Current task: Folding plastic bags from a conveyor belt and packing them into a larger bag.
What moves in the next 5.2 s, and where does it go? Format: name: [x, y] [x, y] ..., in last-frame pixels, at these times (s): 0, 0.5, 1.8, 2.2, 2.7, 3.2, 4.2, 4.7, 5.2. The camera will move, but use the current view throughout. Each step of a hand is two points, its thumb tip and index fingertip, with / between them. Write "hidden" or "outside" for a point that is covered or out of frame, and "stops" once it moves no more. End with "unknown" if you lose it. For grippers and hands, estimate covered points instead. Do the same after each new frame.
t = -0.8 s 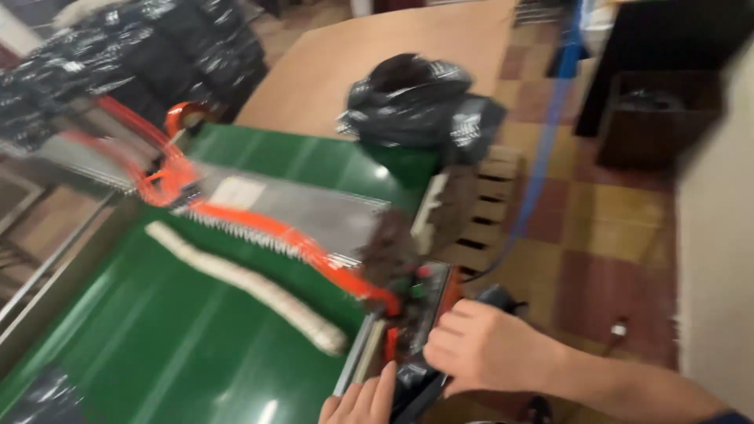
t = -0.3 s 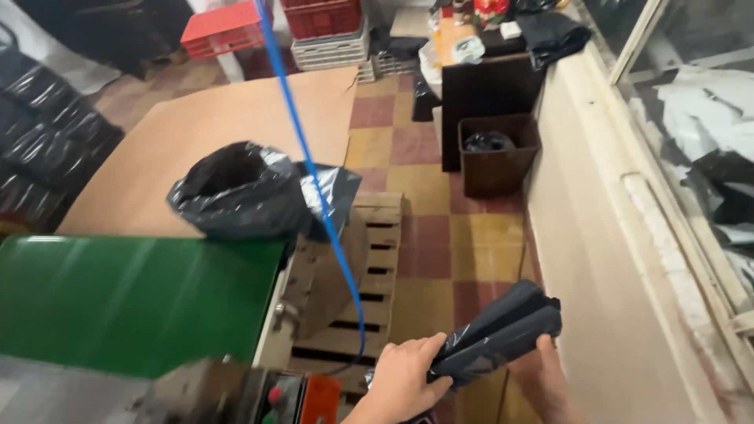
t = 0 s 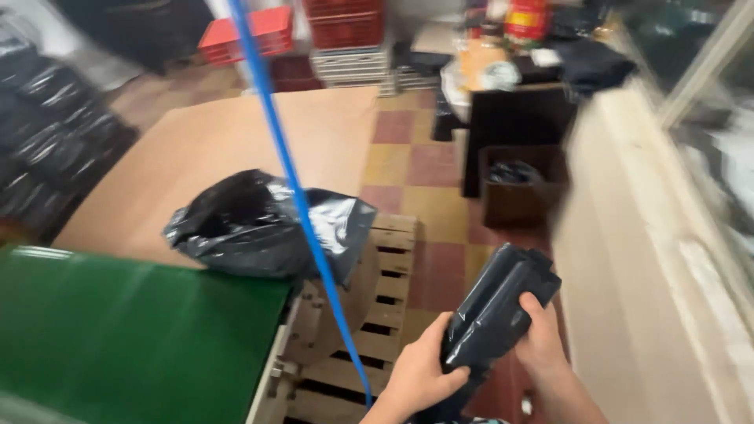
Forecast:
folded bundle of black plastic bags: [485, 330] [368, 216] [274, 216] [257, 238] [275, 241] [269, 226] [259, 226] [269, 232] [258, 207]
large black plastic sack: [245, 226] [245, 226] [258, 231] [261, 236] [252, 218] [253, 212] [247, 196] [248, 188] [241, 183]
left hand: [464, 370]/[459, 324] [374, 219]/[349, 216] [260, 188]/[256, 219] [238, 213]/[243, 233] [250, 225]/[254, 241] [230, 210]/[228, 234] [215, 211]/[219, 231] [215, 224]/[210, 243] [233, 192]/[220, 197]
right hand: [525, 294]/[516, 281] [360, 178]/[350, 177] [239, 213]/[230, 218] [229, 218]/[226, 221] [223, 208]/[226, 209] [235, 209]/[235, 206] [307, 222]/[295, 213] [311, 209]/[306, 207] [275, 207]/[278, 199]

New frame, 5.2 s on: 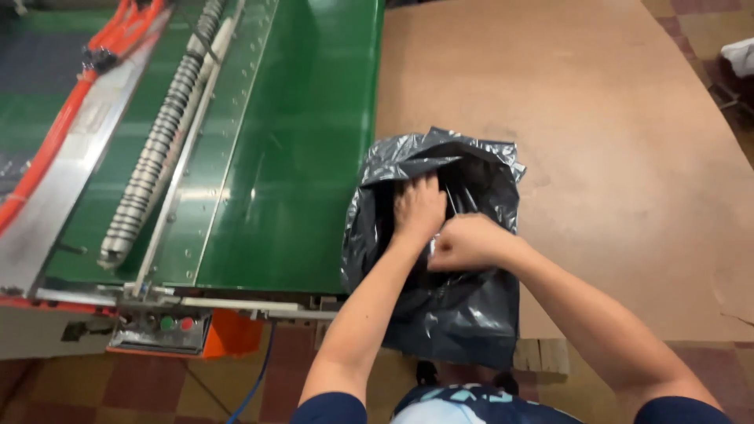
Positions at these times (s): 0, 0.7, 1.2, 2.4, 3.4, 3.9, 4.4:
folded bundle of black plastic bags: [434, 233] [424, 260] hidden hidden hidden hidden hidden
large black plastic sack: [436, 218] [434, 220] [419, 214] [408, 224] outside hidden hidden
left hand: [443, 195]/[434, 180] [450, 210]/[432, 170] [452, 240]/[436, 202] [391, 307]/[368, 269] outside outside outside
right hand: [426, 266]/[448, 259] [445, 132]/[437, 133] [393, 211]/[403, 188] [392, 262]/[366, 240] outside outside outside

